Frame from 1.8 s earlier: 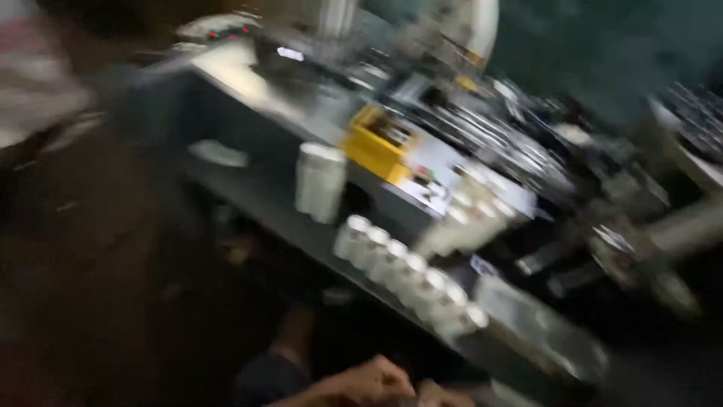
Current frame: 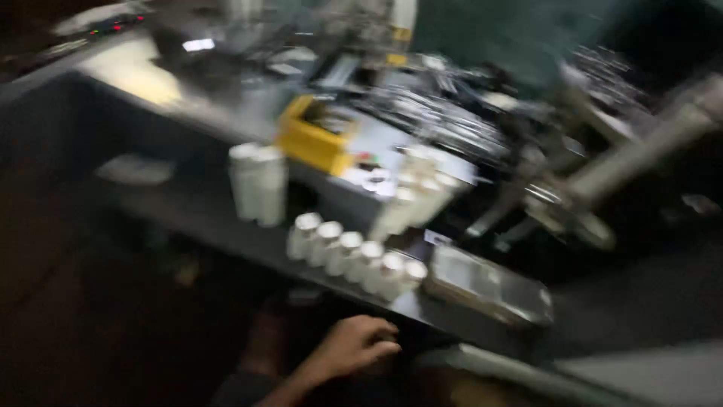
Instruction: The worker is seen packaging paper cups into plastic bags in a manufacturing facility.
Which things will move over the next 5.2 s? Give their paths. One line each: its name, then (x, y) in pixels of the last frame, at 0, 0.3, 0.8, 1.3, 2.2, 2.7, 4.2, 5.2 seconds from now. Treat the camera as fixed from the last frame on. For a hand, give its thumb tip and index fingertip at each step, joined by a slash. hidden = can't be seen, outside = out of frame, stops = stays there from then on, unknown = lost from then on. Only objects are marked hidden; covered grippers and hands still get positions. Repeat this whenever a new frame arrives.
stack of white paper cups: (404, 280) (404, 280) (404, 280) (404, 280) (404, 280) (404, 280) (415, 291) (403, 371)
clear plastic bag: hidden (487, 280) (440, 315) (405, 347) (421, 336) (387, 364) (446, 302) (403, 357)
left hand: (394, 347)/(392, 333) (388, 356)/(390, 349) (430, 316)/(421, 289) (396, 341)/(393, 344) (368, 331)/(368, 348) (366, 322)/(362, 346) (404, 284)/(401, 284) (405, 315)/(400, 308)
right hand: (432, 402)/(427, 381) (487, 281)/(487, 275) (458, 332)/(460, 313) (420, 351)/(432, 330) (470, 332)/(470, 319) (419, 349)/(423, 333) (428, 291)/(423, 279) (401, 344)/(399, 331)

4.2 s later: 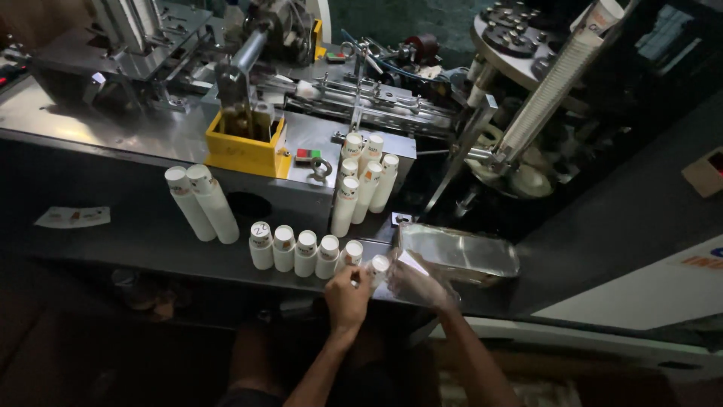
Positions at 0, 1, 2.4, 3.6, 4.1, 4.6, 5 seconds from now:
stack of white paper cups: (378, 272) (377, 351) hidden hidden hidden hidden hidden
clear plastic bag: (409, 275) (374, 338) hidden hidden hidden hidden hidden
clear plastic bag: hidden hidden (460, 242) (403, 318) (415, 325) (410, 329) (362, 328)
left hand: (363, 268)/(361, 268) (368, 297)/(363, 292) (409, 268)/(407, 269) (352, 339)/(370, 329) (360, 329)/(367, 326) (366, 338)/(367, 344) (338, 331)/(336, 331)
right hand: (391, 268)/(387, 259) (370, 326)/(368, 313) (457, 250)/(456, 239) (417, 331)/(412, 317) (436, 334)/(430, 321) (434, 327)/(431, 316) (434, 244)/(437, 239)

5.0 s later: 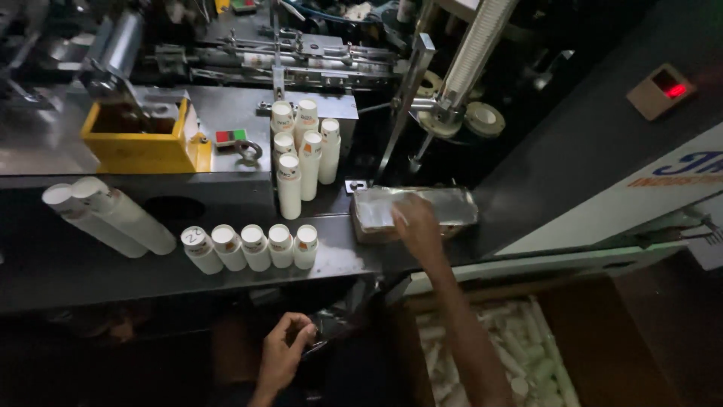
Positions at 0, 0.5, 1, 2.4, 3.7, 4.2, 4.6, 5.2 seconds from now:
stack of white paper cups: (305, 246) (305, 246) (305, 246) (305, 246) (354, 304) (417, 337) hidden hidden
clear plastic bag: (337, 317) (361, 250) (384, 238) (329, 321) (354, 304) (418, 336) hidden hidden
left hand: (312, 326)/(310, 325) (371, 245)/(363, 242) (379, 220)/(375, 228) (335, 284)/(328, 286) (318, 280)/(337, 282) (390, 325)/(386, 312) (391, 296)/(388, 284) (439, 221)/(442, 207)
right hand: (395, 214)/(397, 208) (401, 214)/(401, 208) (402, 225)/(405, 215) (348, 322)/(340, 316) (331, 285)/(327, 272) (392, 327)/(397, 302) (449, 216)/(450, 215) (478, 240)/(483, 231)

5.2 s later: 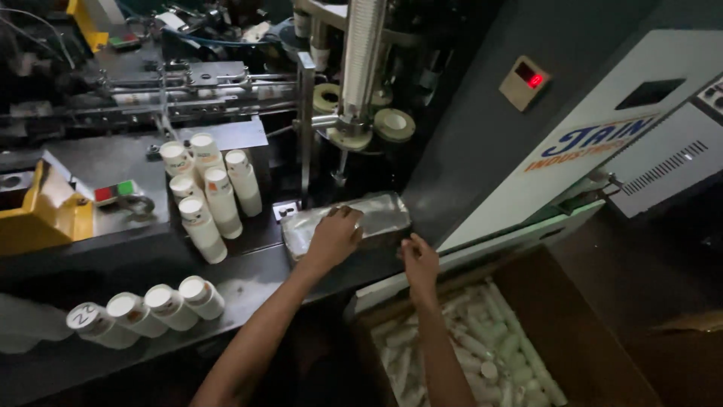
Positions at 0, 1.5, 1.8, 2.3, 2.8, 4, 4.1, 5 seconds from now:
left hand: (360, 229)/(360, 214) (371, 216)/(365, 212) (373, 220)/(370, 212) (380, 223)/(378, 205) (366, 217)/(364, 216) (364, 214)/(364, 215) (364, 214)/(362, 216) (384, 239)/(375, 211)
right hand: (405, 239)/(411, 229) (407, 225)/(408, 214) (391, 208)/(395, 204) (383, 207)/(384, 203) (381, 211)/(381, 210) (392, 215)/(390, 212) (396, 207)/(390, 213) (400, 224)/(417, 211)

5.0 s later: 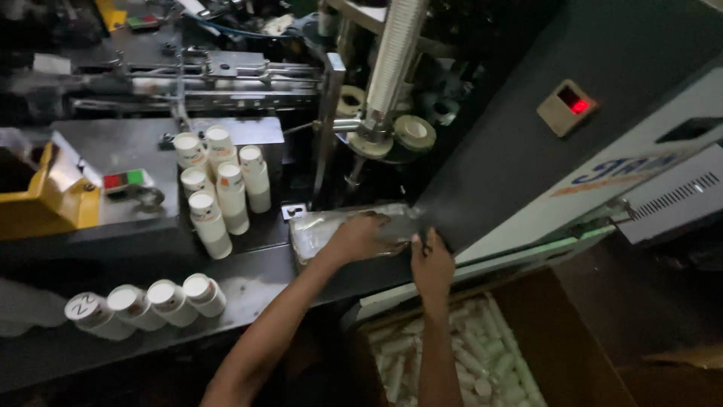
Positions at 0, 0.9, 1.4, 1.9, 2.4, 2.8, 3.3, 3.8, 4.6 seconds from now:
left hand: (398, 251)/(390, 221) (302, 246)/(286, 227) (300, 230)/(275, 207) (391, 258)/(388, 240) (389, 251)/(381, 240) (387, 232)/(378, 222) (386, 229)/(376, 227) (385, 226)/(379, 225) (383, 215)/(381, 217)
right hand: (415, 236)/(432, 225) (366, 237)/(364, 216) (425, 253)/(428, 243) (414, 237)/(417, 230) (430, 241)/(428, 231) (412, 240)/(417, 251) (398, 228)/(406, 249) (395, 233)/(404, 242) (386, 233)/(399, 233)

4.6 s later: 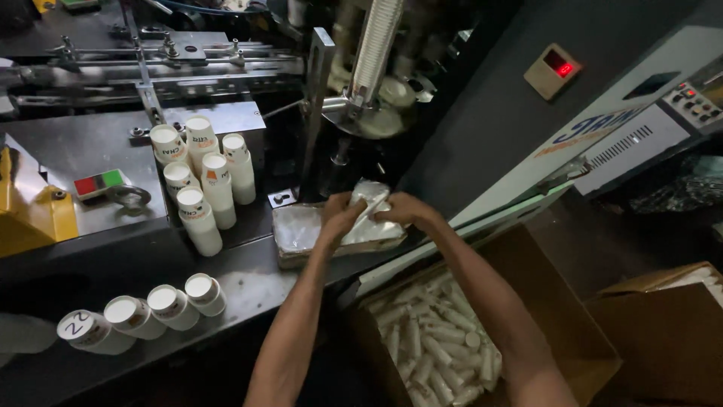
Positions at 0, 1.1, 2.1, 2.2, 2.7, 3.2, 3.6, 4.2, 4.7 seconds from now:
bundle of clear plastic bags: (338, 224) (334, 218) (308, 211) (306, 210) (305, 210) (304, 208) (306, 210) (301, 209) (300, 206)
left hand: (366, 203)/(363, 205) (361, 204)/(356, 197) (322, 210)/(310, 201) (321, 210)/(308, 199) (320, 210)/(310, 198) (320, 207)/(306, 195) (320, 208)/(308, 197) (328, 214)/(313, 194) (319, 209)/(308, 199)
right hand: (370, 221)/(382, 220) (367, 211)/(373, 198) (370, 223)/(370, 217) (369, 230)/(372, 223) (353, 236)/(351, 209) (363, 219)/(362, 198) (345, 206)/(344, 200) (353, 185)/(337, 189) (340, 206)/(336, 203)

